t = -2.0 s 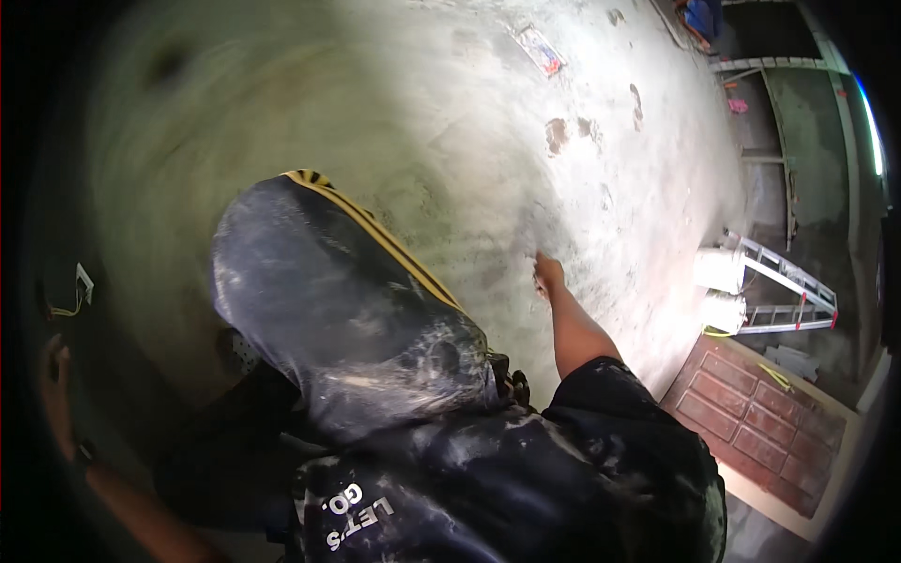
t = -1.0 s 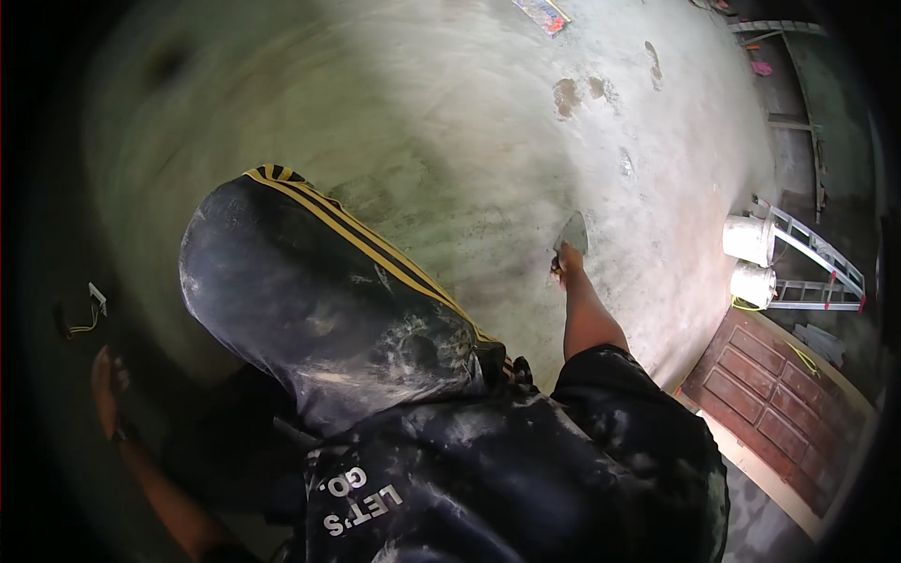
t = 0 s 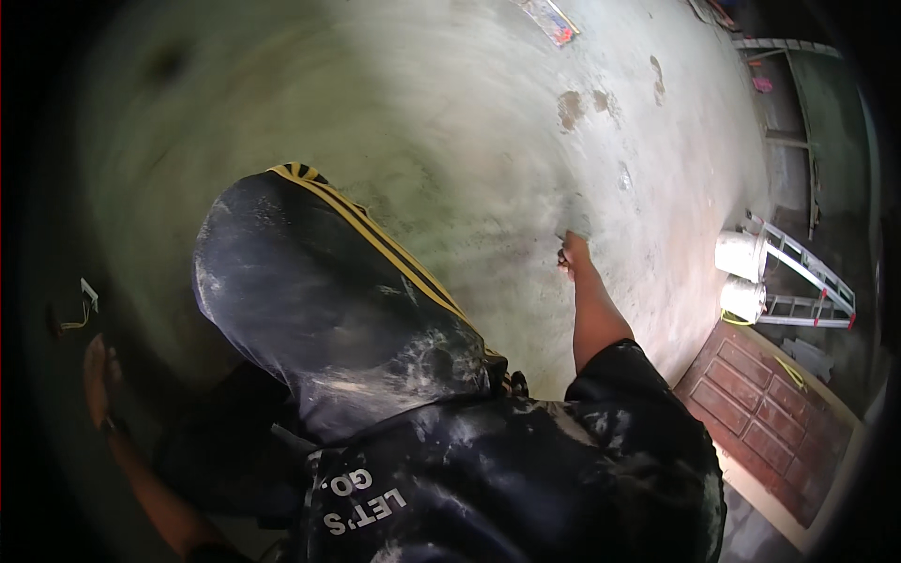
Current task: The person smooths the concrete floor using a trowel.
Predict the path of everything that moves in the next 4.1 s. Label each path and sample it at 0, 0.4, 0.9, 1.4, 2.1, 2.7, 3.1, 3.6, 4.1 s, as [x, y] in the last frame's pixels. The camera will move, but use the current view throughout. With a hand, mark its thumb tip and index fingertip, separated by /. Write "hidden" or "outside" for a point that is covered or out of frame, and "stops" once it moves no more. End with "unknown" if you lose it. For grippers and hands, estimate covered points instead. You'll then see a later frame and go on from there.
pointed metal trowel: [576, 217] [571, 202] [517, 212] [555, 231] [549, 239] [558, 232] [567, 247] [568, 248] [560, 251]
right hand: [553, 228]/[542, 238] [544, 217]/[539, 226] [529, 240]/[524, 244] [534, 251]/[528, 261] [555, 260]/[551, 267] [541, 240]/[535, 241] [550, 253]/[541, 256] stops

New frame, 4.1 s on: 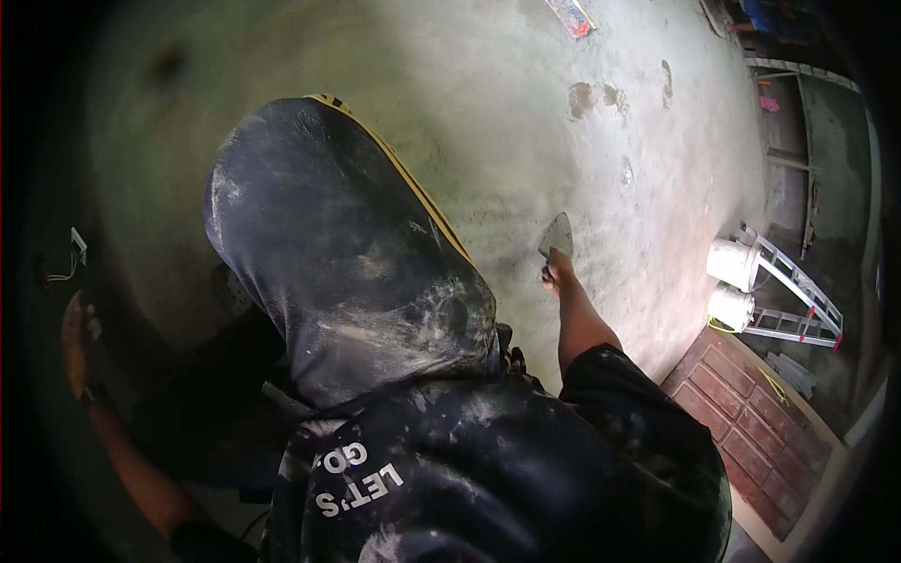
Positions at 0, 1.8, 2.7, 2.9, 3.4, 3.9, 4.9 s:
pointed metal trowel: [558, 236] [501, 226] [567, 243] [484, 198] [533, 226] [560, 242] [513, 236]
right hand: [545, 244]/[537, 246] [495, 253]/[495, 253] [547, 246]/[539, 252] [487, 226]/[489, 237] [514, 238]/[512, 240] [550, 258]/[540, 267] [507, 256]/[504, 275]

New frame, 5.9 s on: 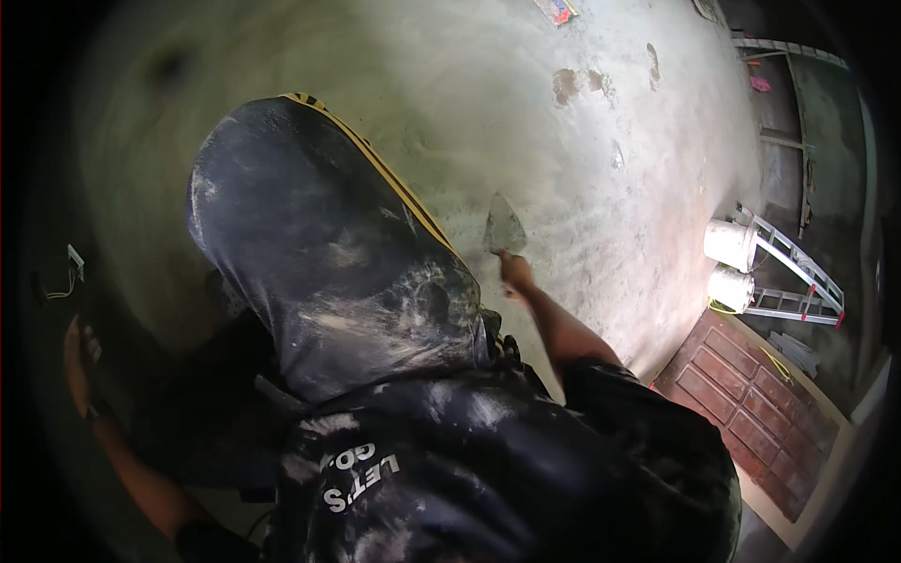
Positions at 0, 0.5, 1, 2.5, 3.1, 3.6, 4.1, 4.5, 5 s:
pointed metal trowel: [503, 228] [486, 233] [480, 219] [502, 204] [443, 189] [443, 203] [468, 186] [490, 174] [470, 152]
right hand: [501, 252]/[504, 266] [492, 258]/[492, 272] [487, 246]/[489, 262] [470, 228]/[482, 233] [438, 228]/[446, 230] [445, 241]/[445, 244] [462, 217]/[465, 209] [499, 202]/[495, 220] [456, 206]/[465, 192]

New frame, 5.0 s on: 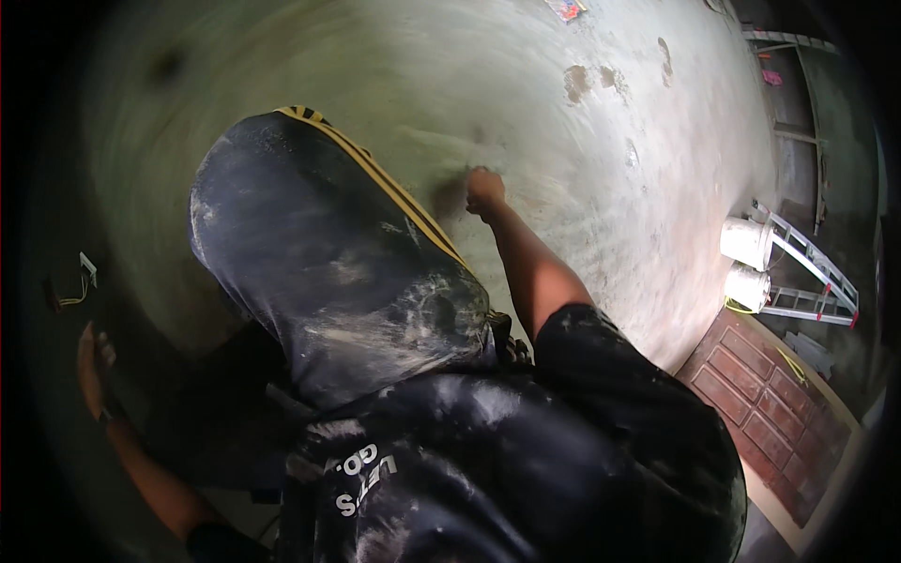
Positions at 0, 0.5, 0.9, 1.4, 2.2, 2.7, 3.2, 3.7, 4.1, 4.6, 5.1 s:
pointed metal trowel: [483, 152] [569, 256] [432, 183] [542, 262] [574, 264] [465, 214] [454, 219] [516, 242] [562, 260] [548, 263] [529, 258]
right hand: [469, 207]/[478, 193] [556, 260]/[544, 273] [433, 214]/[435, 228] [538, 276]/[528, 298] [562, 269]/[546, 286] [477, 242]/[475, 266] [465, 258]/[463, 259] [474, 265]/[476, 270] [551, 270]/[544, 289] [541, 279]/[538, 296] [533, 280]/[531, 297]

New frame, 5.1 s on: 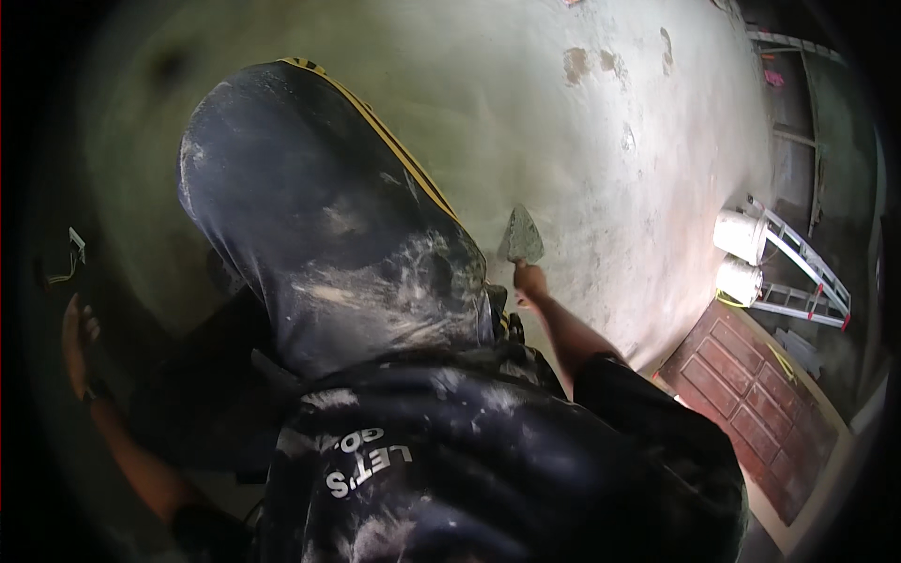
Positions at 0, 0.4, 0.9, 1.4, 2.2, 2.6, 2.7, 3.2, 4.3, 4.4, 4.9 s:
pointed metal trowel: [521, 236] [508, 230] [544, 237] [536, 221] [575, 258] [480, 148] [465, 152] [506, 217] [479, 199] [486, 202] [513, 228]
right hand: [525, 258]/[522, 276] [517, 252]/[515, 271] [536, 253]/[525, 272] [529, 241]/[520, 259] [565, 255]/[556, 267] [470, 178]/[467, 193] [468, 181]/[469, 202] [499, 244]/[497, 260] [481, 225]/[483, 244] [494, 230]/[495, 250] [520, 256]/[521, 269]

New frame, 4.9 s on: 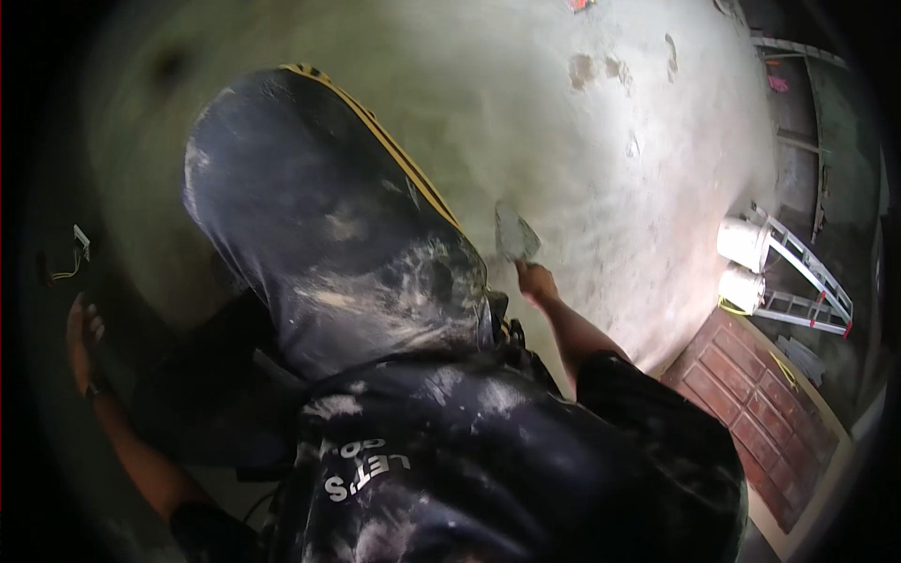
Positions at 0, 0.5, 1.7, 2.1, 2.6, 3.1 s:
pointed metal trowel: [514, 235] [536, 259] hidden hidden [134, 45] [228, 149]
low white stool: hidden hidden hidden hidden [421, 358] [265, 391]
left hand: [74, 307]/[81, 297] [74, 307]/[80, 294] [149, 443]/[147, 435] [263, 414]/[263, 406] [289, 395]/[287, 392] [171, 348]/[193, 343]
right hand: [520, 263]/[522, 276] [544, 277]/[547, 289] unknown

